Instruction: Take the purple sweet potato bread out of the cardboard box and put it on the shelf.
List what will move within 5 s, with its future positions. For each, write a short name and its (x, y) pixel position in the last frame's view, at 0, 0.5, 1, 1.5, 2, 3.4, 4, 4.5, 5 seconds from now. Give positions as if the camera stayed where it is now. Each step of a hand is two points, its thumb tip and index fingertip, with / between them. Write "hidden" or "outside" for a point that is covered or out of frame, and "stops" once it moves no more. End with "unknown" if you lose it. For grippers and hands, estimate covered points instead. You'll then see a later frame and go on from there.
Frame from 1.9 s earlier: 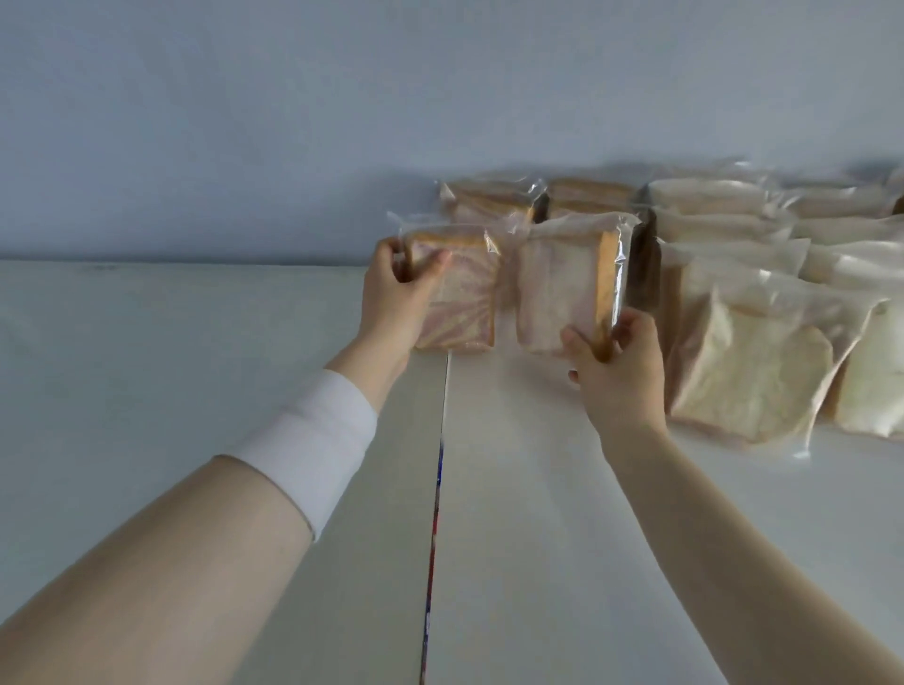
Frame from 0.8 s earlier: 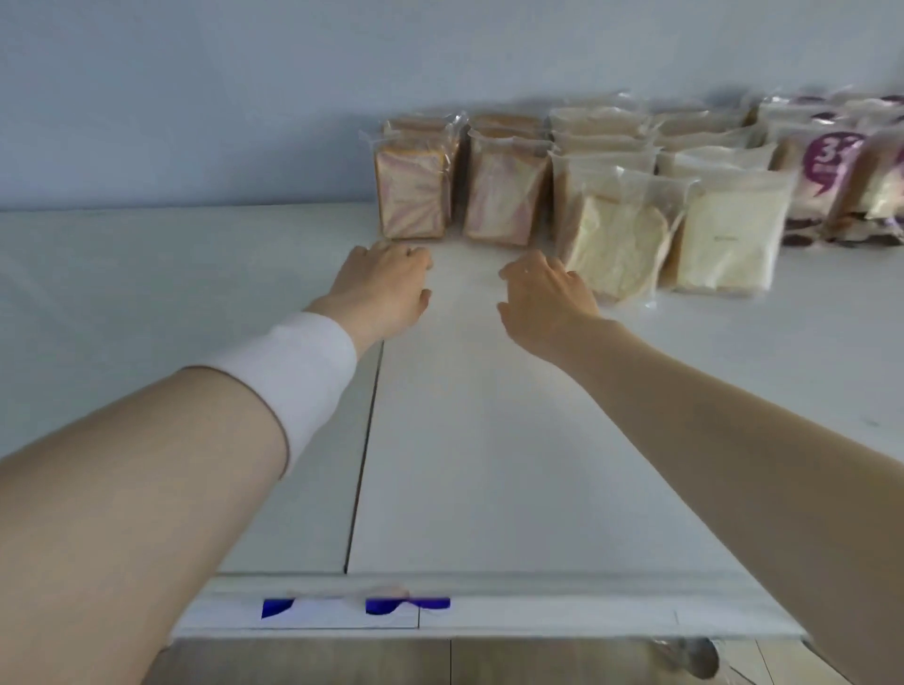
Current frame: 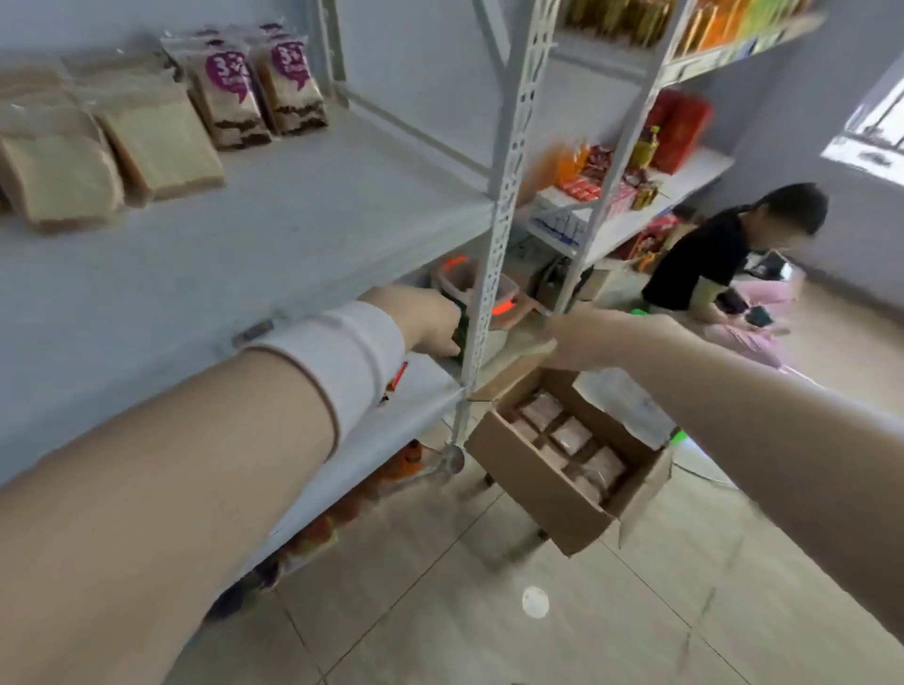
purple swirl bread packet: (524, 429) (524, 429) (524, 429) (527, 438) (558, 389) outside outside outside outside
purple swirl bread packet: (552, 456) (552, 456) (552, 456) (547, 462) (598, 427) outside outside stops
left hand: (457, 347)/(445, 330) (560, 419)/(555, 416) (537, 429)/(527, 414) (534, 432)/(518, 407) (560, 376)/(549, 372) outside outside outside outside
right hand: (536, 356)/(541, 339) (652, 465)/(652, 464) (572, 458)/(578, 468) (545, 463)/(554, 485) (592, 432)/(598, 444) outside outside outside (102, 280)/(136, 258)

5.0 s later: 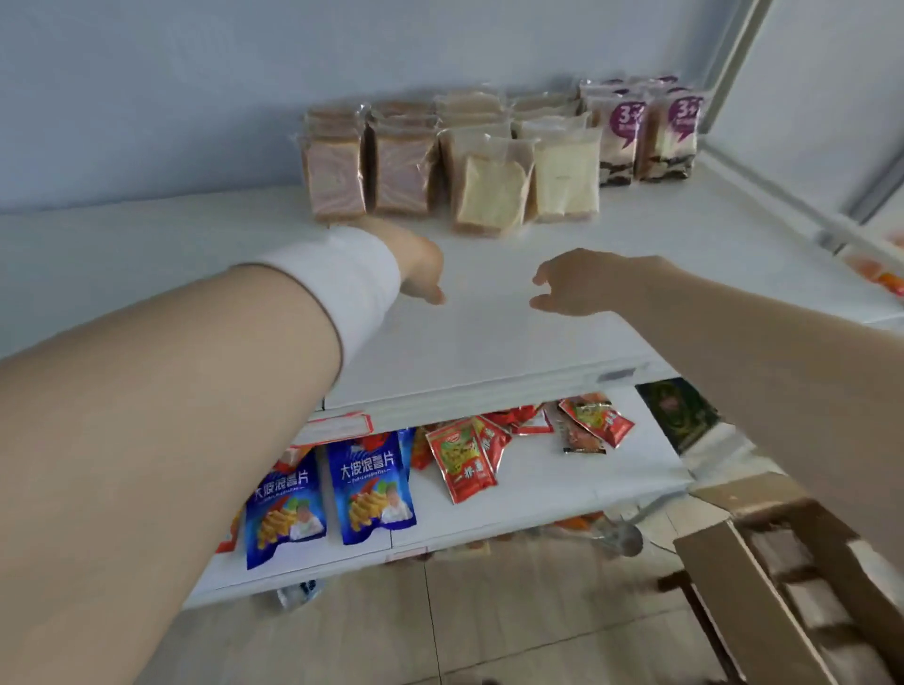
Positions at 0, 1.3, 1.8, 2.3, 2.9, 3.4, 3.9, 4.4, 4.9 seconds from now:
purple swirl bread packet: (815, 603) (815, 603) (826, 616) (819, 585) (878, 461) (502, 299) (342, 212) (343, 196) hidden
purple swirl bread packet: (857, 664) (857, 664) (866, 681) (892, 667) outside (638, 358) (428, 211) (410, 193) (411, 197)
left hand: (443, 297)/(421, 274) (870, 628)/(846, 611) (820, 614)/(802, 580) (834, 596)/(803, 577) (867, 452)/(853, 448) (472, 269)/(470, 268) (320, 187)/(311, 188) (326, 176)/(304, 174) (359, 143)/(327, 92)
right hand: (528, 295)/(541, 278) outside outside (884, 654)/outside outside (667, 378)/(647, 373) (428, 223)/(449, 216) (410, 205)/(444, 172) (454, 177)/(469, 140)

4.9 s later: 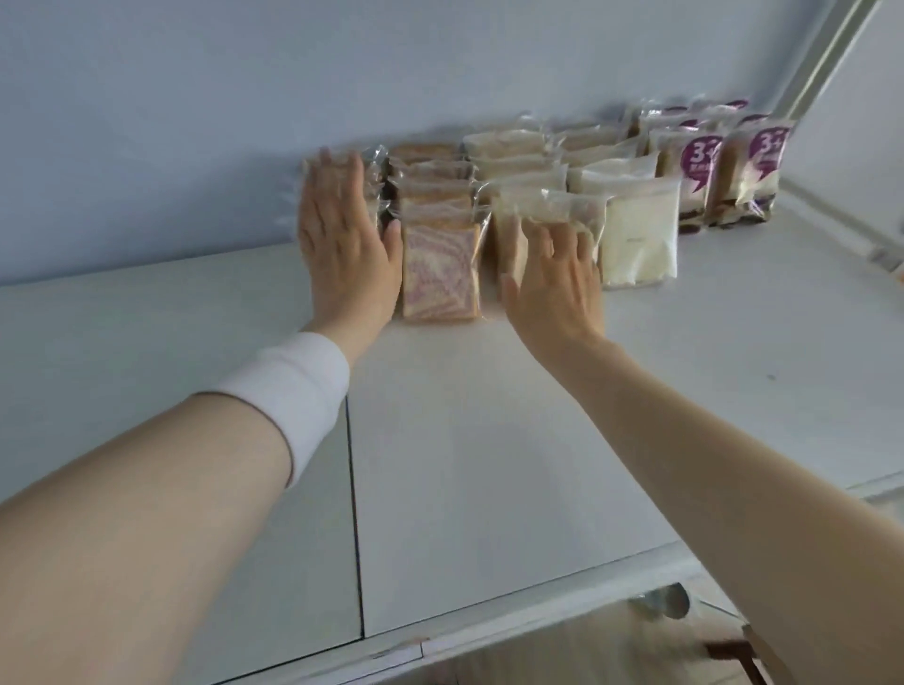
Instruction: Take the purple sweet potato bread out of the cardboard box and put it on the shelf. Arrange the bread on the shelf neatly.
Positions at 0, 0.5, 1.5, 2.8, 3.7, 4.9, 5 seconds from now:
purple swirl bread packet: (842, 616) (842, 616) (857, 625) outside (397, 432) (354, 308) (354, 308)
pale purple swirl bread packet: outside outside outside outside (618, 438) (407, 282) (407, 282)
left hand: (387, 218)/(342, 154) outside outside/(888, 611) outside (365, 421)/(366, 424) (278, 260)/(272, 256) (267, 237)/(280, 243)
right hand: (513, 257)/(530, 206) outside outside outside (602, 429)/(616, 401) (367, 362)/(391, 288) (367, 384)/(361, 303)

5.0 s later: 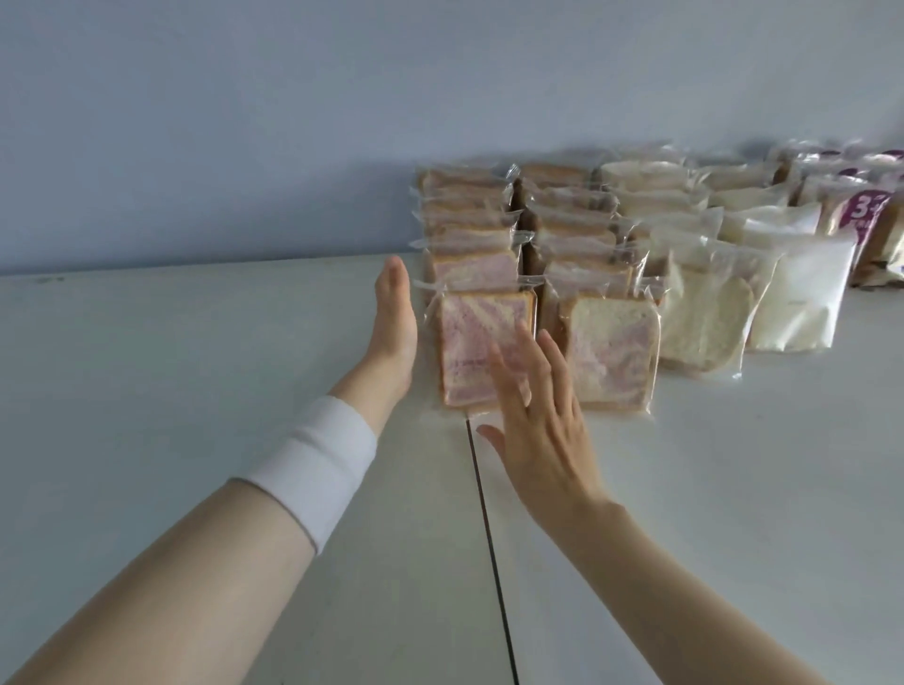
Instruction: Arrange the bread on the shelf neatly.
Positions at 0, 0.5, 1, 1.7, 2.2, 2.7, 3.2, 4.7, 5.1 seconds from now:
purple swirl bread packet: (473, 267) (473, 256) (482, 248) (473, 250) (473, 250) (473, 250) (473, 250) (475, 282) (484, 259)
purple swirl bread packet: (585, 274) (585, 274) (585, 274) (585, 274) (585, 274) (601, 259) (602, 242) stops
purple swirl bread packet: (484, 347) (487, 325) (498, 318) (499, 311) (504, 350) (504, 350) (504, 350) (511, 397) (514, 347)
pale purple swirl bread packet: (612, 352) (612, 352) (612, 352) (612, 352) (636, 383) (645, 334) (641, 307) (618, 319) (618, 319)
left hand: (394, 257)/(394, 260) (408, 243)/(477, 259) (403, 219)/(462, 226) (400, 203)/(433, 216) (595, 319)/(605, 235) (607, 292)/(587, 225) (601, 298)/(594, 220) (463, 277)/(418, 243) (442, 212)/(455, 245)
right hand: (480, 429)/(496, 345) (500, 381)/(489, 316) (502, 368)/(514, 285) (499, 359)/(513, 279) (612, 390)/(691, 337) (595, 353)/(671, 287) (597, 334)/(674, 264) (508, 407)/(546, 370) (515, 374)/(561, 332)

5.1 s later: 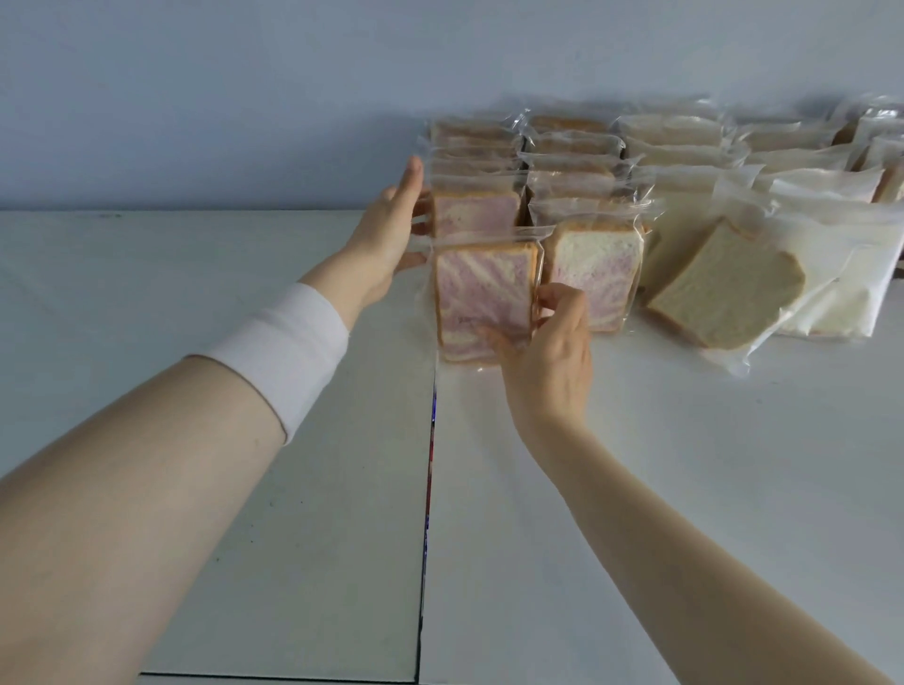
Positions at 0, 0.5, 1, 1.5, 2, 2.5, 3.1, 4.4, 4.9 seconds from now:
purple swirl bread packet: (475, 213) (474, 193) stops
purple swirl bread packet: (484, 299) (472, 279) (478, 267) (476, 278) (481, 264) (484, 236) stops
pale purple swirl bread packet: (595, 275) (595, 274) (593, 270) (593, 274) (588, 269) (590, 295) stops
white bread packet: (732, 287) (732, 287) (732, 287) (732, 287) (732, 287) (732, 287) (721, 295) (685, 258) (709, 252)
left hand: (423, 156)/(443, 195) (464, 255)/(414, 201) (462, 241)/(404, 183) (491, 316)/(425, 234) (483, 292)/(418, 220) (481, 271)/(394, 205) (738, 278)/(782, 201) (676, 252)/(688, 172) (692, 249)/(732, 155)
right hand: (486, 327)/(539, 290) (505, 302)/(574, 271) (561, 298)/(653, 227) (550, 318)/(647, 235) (551, 311)/(640, 231) (583, 308)/(675, 224) (796, 304)/(861, 250) (679, 320)/(727, 278) (829, 294)/(885, 242)

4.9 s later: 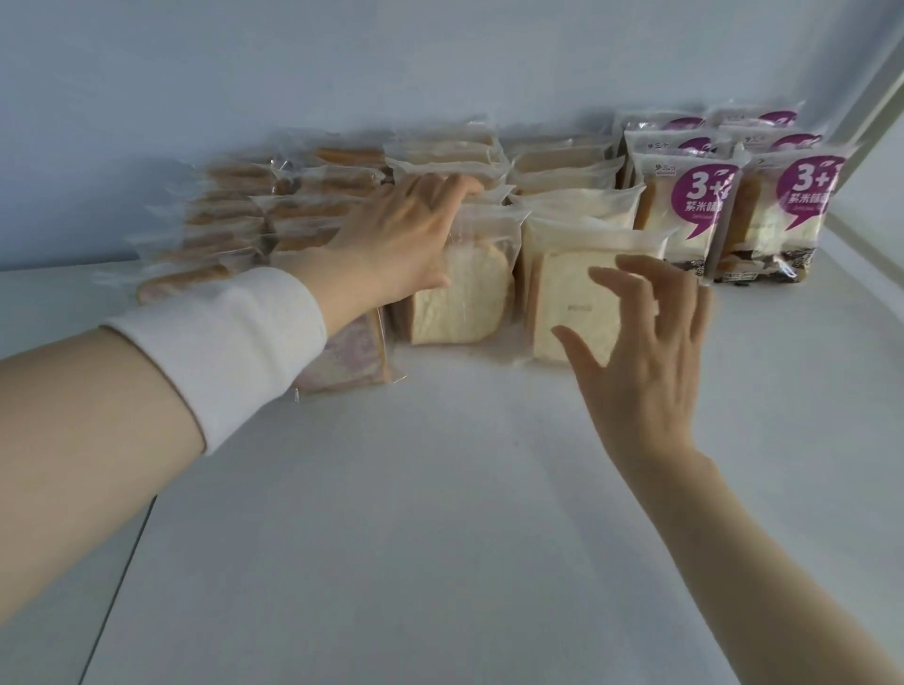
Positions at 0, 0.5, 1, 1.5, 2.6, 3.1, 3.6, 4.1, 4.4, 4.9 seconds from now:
white bread packet: (586, 304) (589, 285) (586, 273) (582, 271) (585, 294) stops
3+2 purple-label bread packet: (685, 212) (685, 212) (685, 212) (685, 212) (679, 216) (670, 217) (670, 215) (682, 213) (688, 215) (660, 212)
3+2 purple-label bread packet: (784, 215) (784, 215) (784, 215) (784, 215) (759, 211) (746, 212) (742, 213) (746, 212) (770, 206) (770, 206)
left hand: (451, 283)/(469, 184) (573, 292)/(575, 199) (570, 287)/(566, 185) (569, 285)/(569, 185) (675, 229)/(652, 141) (672, 230)/(668, 128) (682, 231)/(689, 118) (676, 236)/(707, 123) (651, 211)/(685, 148) (655, 214)/(650, 135)
right hand: (566, 325)/(602, 270) (589, 325)/(625, 285) (584, 320)/(611, 279) (582, 316)/(613, 272) (737, 243)/(763, 194) (732, 245)/(729, 194) (717, 244)/(775, 181) (728, 258)/(794, 194) (713, 276)/(735, 243) (652, 256)/(674, 235)

